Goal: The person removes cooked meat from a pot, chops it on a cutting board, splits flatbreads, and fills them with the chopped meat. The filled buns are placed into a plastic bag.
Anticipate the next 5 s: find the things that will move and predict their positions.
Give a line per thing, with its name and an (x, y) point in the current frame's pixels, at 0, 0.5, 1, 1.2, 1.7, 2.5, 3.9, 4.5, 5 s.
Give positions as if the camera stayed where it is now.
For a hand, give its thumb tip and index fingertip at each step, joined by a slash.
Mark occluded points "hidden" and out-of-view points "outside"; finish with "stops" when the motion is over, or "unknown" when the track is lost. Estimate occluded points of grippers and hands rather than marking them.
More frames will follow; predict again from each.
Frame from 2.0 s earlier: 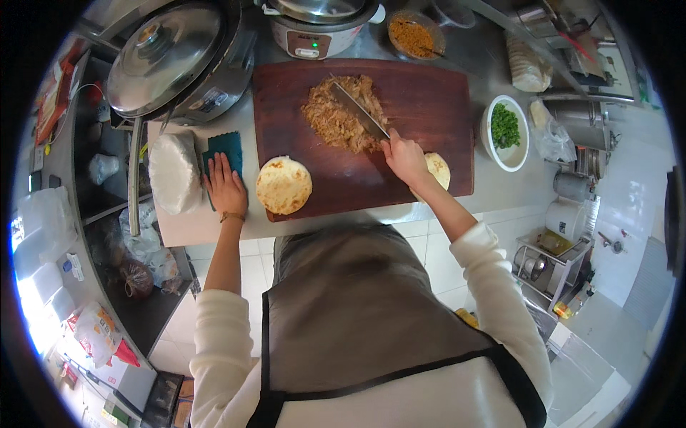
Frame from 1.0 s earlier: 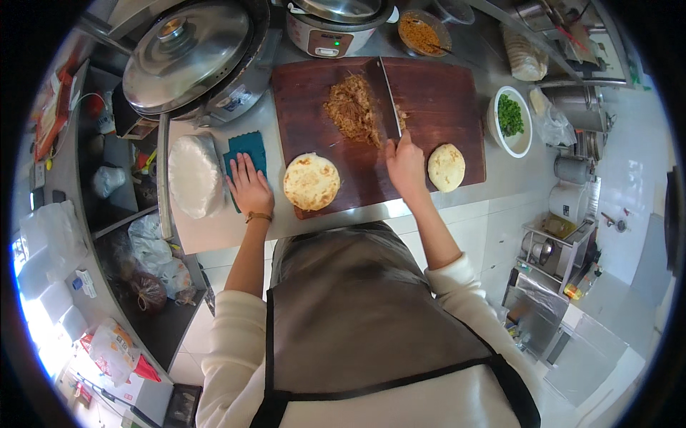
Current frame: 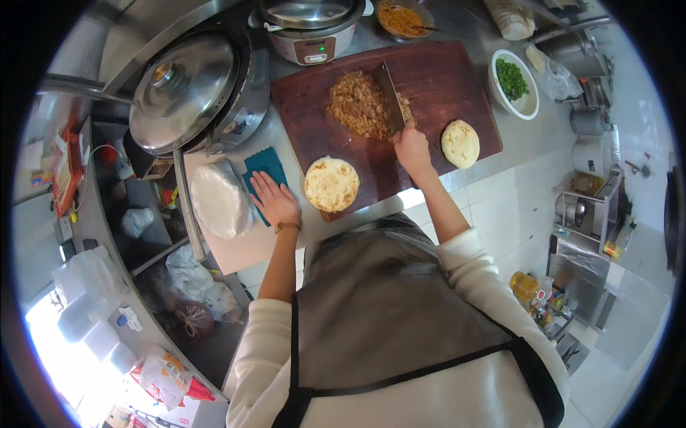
steel cleaver with wooden handle: (392, 98) (387, 99) (380, 96) (381, 98) (384, 107) (384, 106) (396, 145) (372, 108) (374, 99)
right hand: (399, 131)/(407, 127) (389, 137)/(397, 130) (386, 136)/(393, 128) (387, 137)/(394, 129) (393, 141)/(399, 138) (390, 139)/(397, 138) (428, 128)/(425, 124) (410, 105)/(407, 100) (410, 103)/(406, 93)

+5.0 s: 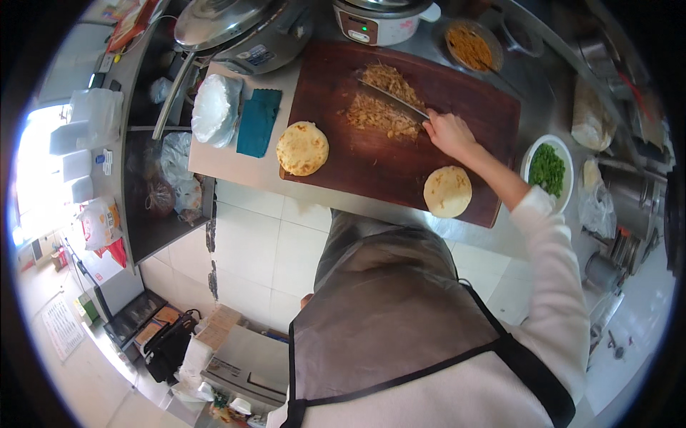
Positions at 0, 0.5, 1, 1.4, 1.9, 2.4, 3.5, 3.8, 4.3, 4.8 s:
steel cleaver with wooden handle: (394, 102) (369, 145) (358, 118) (386, 82) (398, 92) (425, 113) (436, 132) (417, 115) (407, 117) (408, 120)
right hand: (426, 124)/(430, 114) (398, 166)/(402, 157) (389, 146)/(394, 143) (417, 108)/(423, 103) (430, 123)/(435, 122) (411, 149)/(417, 155) (414, 158)/(418, 163) (398, 149)/(405, 153) (392, 146)/(401, 150) (394, 155)/(406, 156)

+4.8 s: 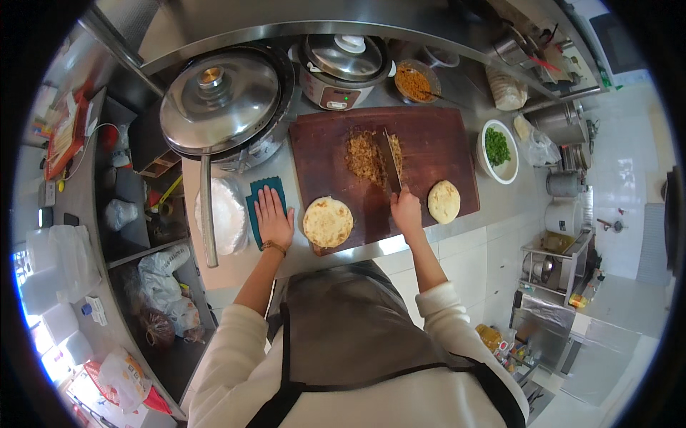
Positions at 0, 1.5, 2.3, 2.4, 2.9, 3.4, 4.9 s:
steel cleaver with wooden handle: (391, 163) (377, 155) (369, 169) (373, 160) (394, 153) (421, 177) (347, 208)
round flatbread with browned spots: (328, 223) (328, 223) (328, 223) (328, 223) (329, 213) (333, 223) (342, 225)
left hand: (292, 210)/(272, 190) (328, 293)/(311, 289) (330, 279)/(309, 276) (332, 258)/(307, 255) (344, 213)/(309, 198) (325, 215)/(315, 204) (335, 235)/(346, 215)
right hand: (394, 194)/(401, 192) (400, 174)/(402, 169) (394, 185)/(396, 180) (398, 180)/(400, 177) (409, 182)/(412, 178) (415, 201)/(419, 204) (339, 236)/(338, 242)

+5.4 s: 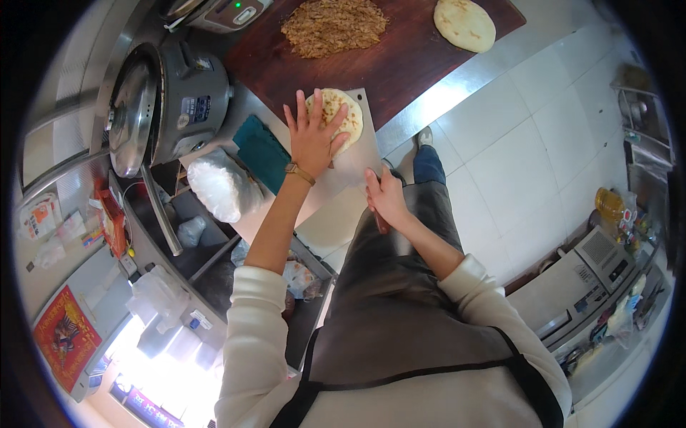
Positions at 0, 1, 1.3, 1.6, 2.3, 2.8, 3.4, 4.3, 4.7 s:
steel cleaver with wooden handle: (359, 144) (447, 68) (417, 65) (386, 70) (357, 124) (355, 128) (397, 42) (359, 120) (352, 115)
round flatbread with browned spots: (333, 121) (313, 120) (307, 103) (312, 91) (304, 90) (314, 86) (309, 88) (300, 90) (314, 86)
left hand: (346, 134)/(346, 109) (343, 121)/(297, 106) (340, 101)/(296, 87) (340, 90)/(304, 77) (301, 101)/(284, 82) (322, 89)/(308, 68) (342, 85)/(298, 70) (299, 91)/(287, 69) (319, 85)/(305, 63)
right hand: (365, 172)/(366, 175) (465, 90)/(465, 99) (428, 90)/(428, 97) (396, 84)/(396, 91) (370, 136)/(373, 137) (368, 137)/(378, 136) (413, 54)/(416, 60) (377, 143)/(384, 144) (370, 141)/(380, 139)

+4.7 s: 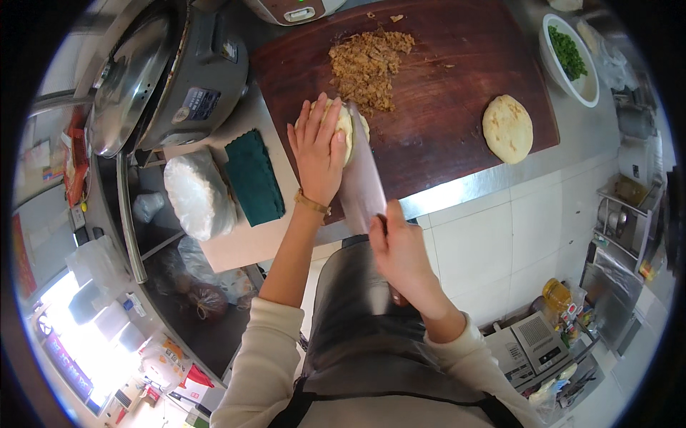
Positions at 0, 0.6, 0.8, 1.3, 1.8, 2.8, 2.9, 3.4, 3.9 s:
steel cleaver with wooden handle: (363, 180) (366, 169) (375, 171) (351, 181) (390, 166) (439, 95) stops
round flatbread with browned spots: (339, 133) (298, 143) (295, 144) (306, 141) (314, 139) (345, 159) (344, 159) (344, 147) (337, 160)
left hand: (343, 134)/(339, 102) (265, 156)/(278, 133) (261, 159)/(277, 134) (282, 155)/(300, 134) (288, 149)/(300, 125) (324, 150)/(320, 142) (323, 151)/(318, 145) (362, 147)/(320, 137) (329, 191)/(315, 184)
right hand: (374, 220)/(384, 219) (389, 210)/(387, 212) (393, 207)/(389, 207) (370, 226)/(370, 229) (414, 201)/(408, 201) (375, 173)/(388, 158) (373, 172)/(393, 149) (408, 114)/(414, 110) (388, 165)/(388, 136)

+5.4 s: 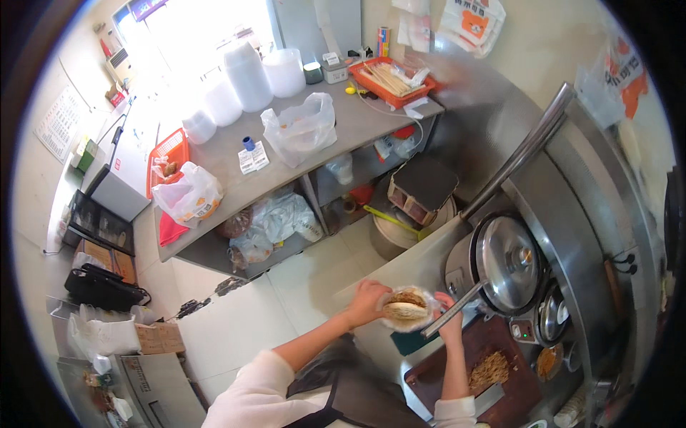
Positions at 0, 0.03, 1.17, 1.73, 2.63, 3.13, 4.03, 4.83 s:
steel cleaver with wooden handle: (488, 400) (488, 400) (488, 400) (488, 400) (488, 400) (488, 400) outside (454, 418)
round flatbread with browned spots: (405, 308) (406, 308) (403, 303) (406, 302) (412, 302) (386, 339) (426, 344) (426, 344)
pale round flatbread: outside outside outside outside outside outside outside (444, 383)
small clear plastic bag: (408, 309) (409, 309) (400, 306) (402, 301) (409, 305) (380, 342) (424, 343) (424, 343)
left hand: (387, 314)/(391, 293) (386, 314)/(389, 290) (378, 284)/(376, 278) (401, 293)/(397, 262) (394, 304)/(405, 279) (361, 331)/(364, 327) outside/(472, 413) (435, 386)/(450, 363)
right hand: (431, 312)/(437, 299) (433, 310)/(437, 298) (434, 303)/(438, 299) (408, 300)/(414, 276) (399, 344)/(414, 324) outside outside outside

